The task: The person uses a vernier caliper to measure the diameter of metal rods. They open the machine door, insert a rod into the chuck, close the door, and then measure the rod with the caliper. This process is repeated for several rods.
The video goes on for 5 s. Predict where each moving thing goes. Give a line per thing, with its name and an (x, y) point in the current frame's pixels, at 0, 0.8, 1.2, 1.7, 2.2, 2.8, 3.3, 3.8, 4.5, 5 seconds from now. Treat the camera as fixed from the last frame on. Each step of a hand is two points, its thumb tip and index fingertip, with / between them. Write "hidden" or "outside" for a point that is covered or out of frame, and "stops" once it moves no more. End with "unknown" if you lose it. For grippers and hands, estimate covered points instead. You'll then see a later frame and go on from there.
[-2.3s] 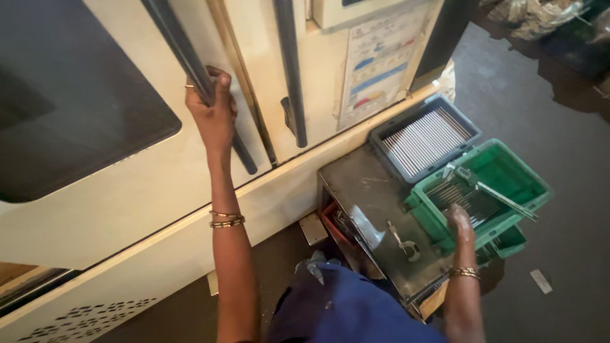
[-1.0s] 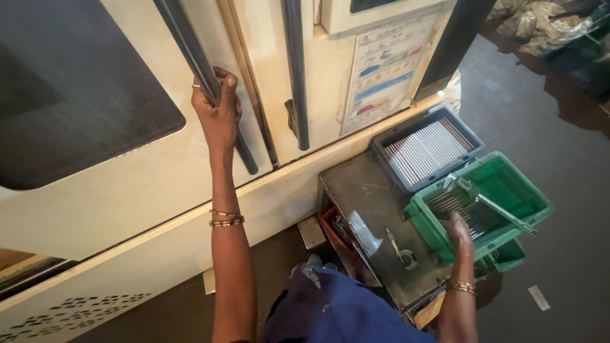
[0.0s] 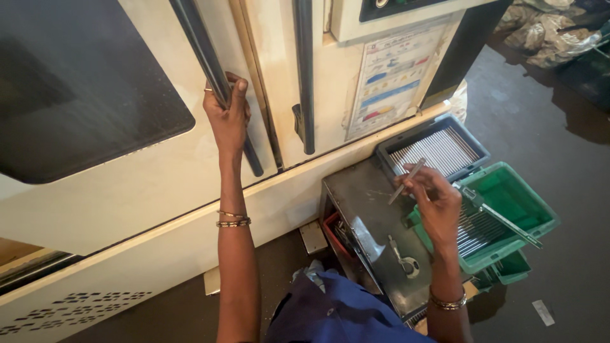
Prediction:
thin steel rod: (407, 181) (402, 168) (407, 164) (403, 162) (368, 201) (380, 201) (421, 165) (408, 170) (413, 171) (423, 172)
right hand: (408, 180)/(408, 165) (414, 156)/(423, 136) (415, 151)/(410, 136) (413, 153)/(409, 142) (373, 205)/(366, 194) (375, 196)/(371, 204) (413, 161)/(414, 156) (403, 169)/(403, 161) (404, 171)/(407, 167) (415, 160)/(425, 151)

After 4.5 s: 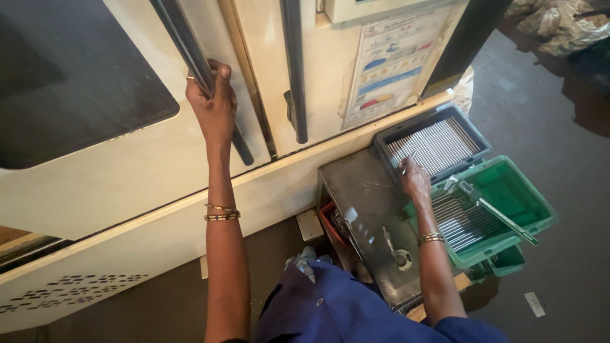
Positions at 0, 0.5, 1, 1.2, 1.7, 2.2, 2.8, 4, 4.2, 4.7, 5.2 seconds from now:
right hand: (399, 162)/(402, 158) (410, 152)/(421, 142) (403, 156)/(412, 148) (401, 160)/(409, 151) (400, 156)/(409, 148) (405, 155)/(412, 149) (403, 155)/(411, 149) stops

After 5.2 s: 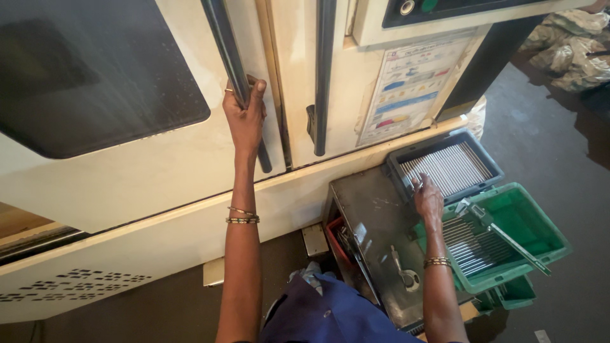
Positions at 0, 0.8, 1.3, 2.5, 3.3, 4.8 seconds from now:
cream sliding machine door with window: (143, 99) (143, 99) (143, 99) (143, 99) (133, 100) (16, 89)
left hand: (263, 81)/(258, 87) (260, 81)/(254, 85) (261, 81)/(256, 87) (259, 81)/(254, 87) (249, 79)/(246, 85) (169, 98)/(173, 108)

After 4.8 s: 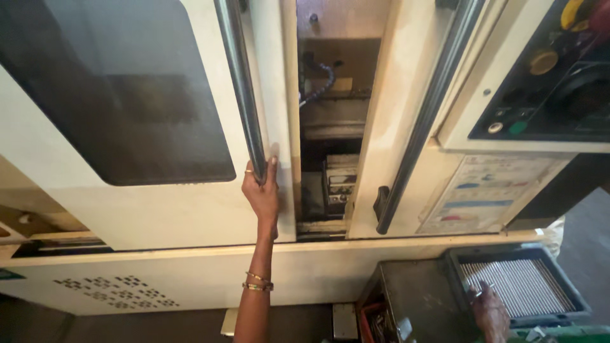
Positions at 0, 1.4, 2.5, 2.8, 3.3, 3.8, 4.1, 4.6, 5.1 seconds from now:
cream sliding machine door with window: (170, 129) (163, 121) (183, 139) (182, 139) (182, 155) (181, 146) (200, 140) (232, 153) (241, 158)
thin steel rod: (482, 291) (453, 302) (462, 294) (474, 293) (487, 286) (495, 274) (495, 265) (501, 266) (506, 266)
left hand: (273, 158)/(271, 165) (283, 162)/(276, 167) (270, 166)/(264, 174) (268, 163)/(260, 170) (258, 165)/(253, 174) (255, 164)/(253, 172) (271, 159)/(268, 169) (281, 161)/(275, 165) (275, 162)/(274, 167)
right hand: (468, 279)/(480, 270) (444, 286)/(456, 278) (456, 280)/(462, 276) (470, 278)/(476, 274) (486, 271)/(488, 270) (492, 261)/(494, 260) (491, 252)/(493, 249) (500, 255)/(500, 253) (503, 254)/(503, 252)

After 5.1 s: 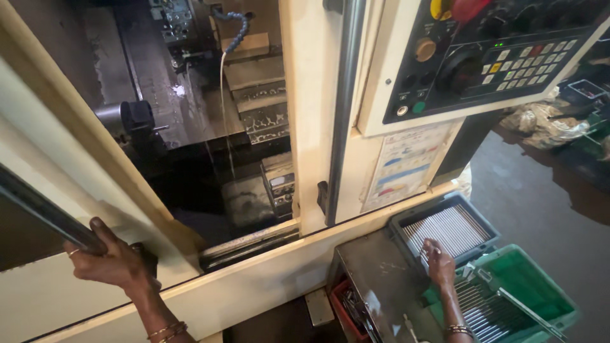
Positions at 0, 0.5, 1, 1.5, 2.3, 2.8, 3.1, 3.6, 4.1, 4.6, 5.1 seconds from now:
cream sliding machine door with window: (52, 224) outside outside outside stops
thin steel rod: (432, 250) (369, 270) (152, 206) (133, 129) (165, 135) (162, 118) (150, 116) (147, 118) (133, 117) stops
thin steel rod: (161, 128) (161, 128) (161, 128) (158, 128) (210, 131) (197, 142) (179, 143) (205, 136) (188, 133) (189, 138) (186, 141)
left hand: (96, 222)/(98, 230) (30, 244)/(48, 259) outside outside outside outside outside outside outside outside outside
right hand: (426, 239)/(427, 234) (379, 261)/(368, 266) (173, 195)/(170, 190) (138, 115)/(134, 120) (195, 114)/(185, 122) (187, 108)/(177, 121) (161, 110)/(155, 119) (174, 121)/(180, 119) (155, 121)/(160, 120) (160, 131)/(165, 120) (156, 137)/(162, 122)

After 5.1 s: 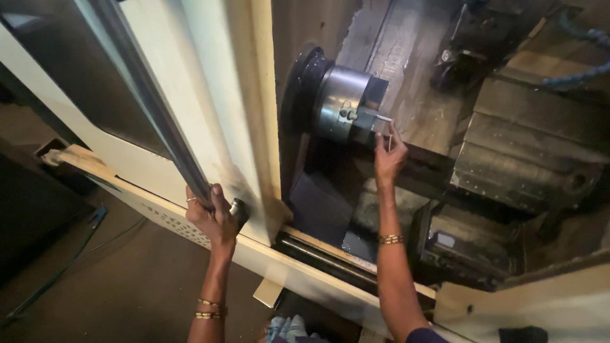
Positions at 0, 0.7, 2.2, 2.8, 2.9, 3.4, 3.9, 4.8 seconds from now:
cream sliding machine door with window: (138, 124) (138, 124) (235, 158) (306, 157) (320, 165) (360, 181) (357, 191) (357, 191)
thin steel rod: (384, 118) (374, 121) (408, 168) hidden hidden hidden hidden hidden
thin steel rod: (390, 143) (391, 143) outside outside outside outside outside outside
left hand: (213, 183)/(213, 186) (207, 188)/(207, 197) (264, 236)/(267, 245) (422, 300)/(412, 295) (452, 315)/(437, 313) outside outside outside
right hand: (378, 135)/(393, 121) (378, 135)/(391, 120) outside outside outside outside outside outside

